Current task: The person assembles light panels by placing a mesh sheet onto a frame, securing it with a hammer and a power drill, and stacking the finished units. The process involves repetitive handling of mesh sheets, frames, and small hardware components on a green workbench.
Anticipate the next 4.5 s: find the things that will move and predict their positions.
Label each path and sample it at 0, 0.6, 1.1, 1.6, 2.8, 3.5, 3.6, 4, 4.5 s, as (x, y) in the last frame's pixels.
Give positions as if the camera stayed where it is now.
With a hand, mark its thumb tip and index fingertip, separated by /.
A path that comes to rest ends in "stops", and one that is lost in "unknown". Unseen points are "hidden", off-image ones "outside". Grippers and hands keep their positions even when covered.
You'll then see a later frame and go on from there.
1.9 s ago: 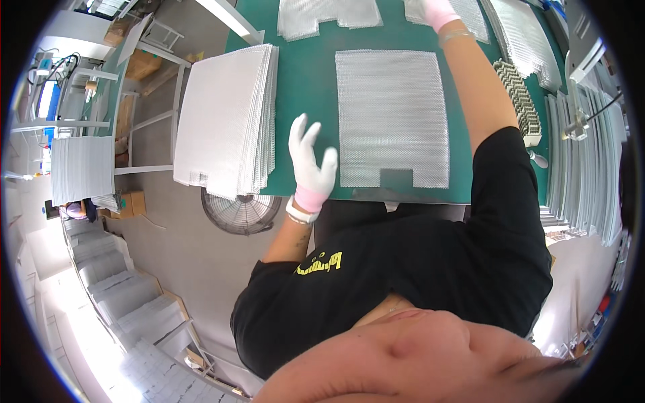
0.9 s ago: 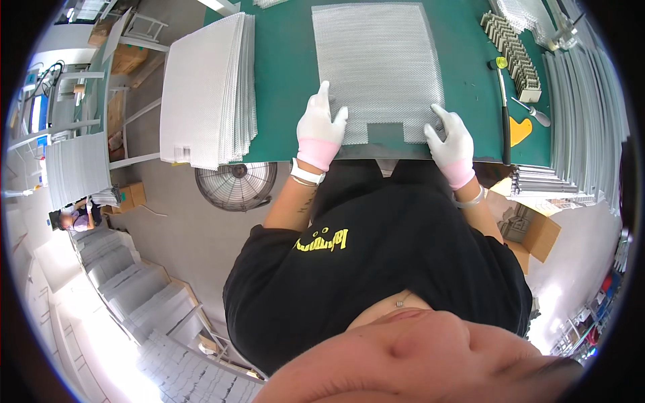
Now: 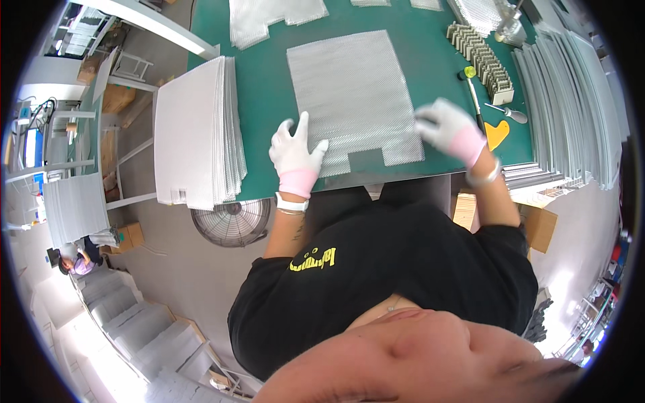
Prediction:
notched silver mesh sheet: (482, 14) (482, 14) outside (307, 55) (354, 89) (362, 116) (362, 125) (362, 132) (362, 132)
gray plastic latch: hidden hidden hidden hidden hidden (499, 92) (499, 92) (487, 140) (375, 200)
left hand: (322, 141)/(305, 115) (322, 139)/(296, 110) (338, 138)/(316, 108) (328, 107)/(313, 87) (334, 124)/(308, 98) (336, 153)/(330, 123) (337, 161)/(331, 131) (347, 210)/(358, 212) (351, 190)/(359, 187)
right hand: (419, 127)/(421, 117) (476, 7)/(484, 4) outside/(532, 1) (415, 123)/(441, 79) (405, 115)/(410, 92) (506, 98)/(505, 84) (505, 95)/(507, 84) (473, 144)/(476, 132) (372, 202)/(376, 196)

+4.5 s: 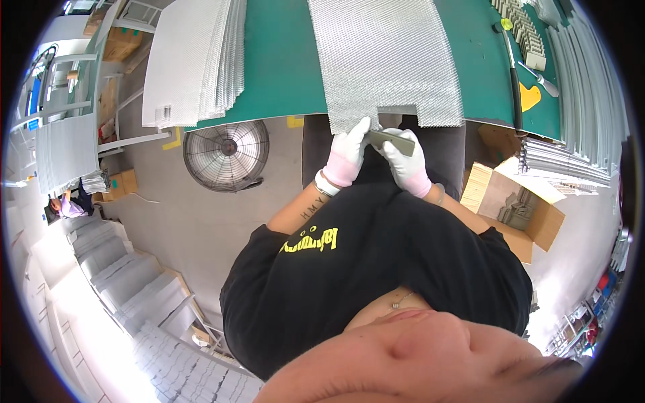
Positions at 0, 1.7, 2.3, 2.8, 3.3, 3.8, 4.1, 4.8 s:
notched silver mesh sheet: (386, 55) (386, 55) (382, 57) (392, 78) (396, 81) (396, 81) (397, 81) (400, 88)
gray plastic latch: (390, 142) (389, 133) (391, 125) (430, 138) (431, 148) (432, 149) (427, 151) (426, 157)
left hand: (364, 127)/(373, 126) (376, 129)/(389, 129) (400, 97)/(412, 74) (427, 121)/(435, 86) (426, 132)/(434, 96) (425, 135)/(433, 98) (423, 134)/(434, 100) (424, 137)/(438, 109)
right hand: (386, 144)/(392, 139) (417, 121)/(410, 128) (400, 124)/(383, 133) (437, 126)/(428, 123) (435, 132)/(429, 131) (435, 134)/(429, 134) (433, 130)/(425, 130) (432, 138)/(424, 138)

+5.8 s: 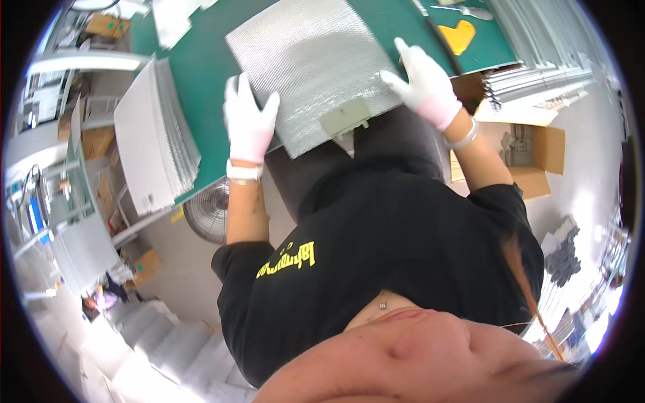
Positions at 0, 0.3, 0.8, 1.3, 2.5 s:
notched silver mesh sheet: (314, 71) (314, 48) (297, 35) stops
gray plastic latch: (346, 118) (340, 104) (300, 85) stops
long metal frame strip: hidden (536, 95) (537, 94) (389, 99) (375, 72)
left hand: (276, 96)/(249, 74) (323, 120)/(318, 92) (383, 162)/(390, 150) (321, 121)/(338, 94) (340, 92)/(358, 78)
right hand: (393, 76)/(400, 54) (500, 114)/(501, 114) (488, 113)/(488, 118) (456, 122)/(436, 121) (384, 107)/(383, 75)

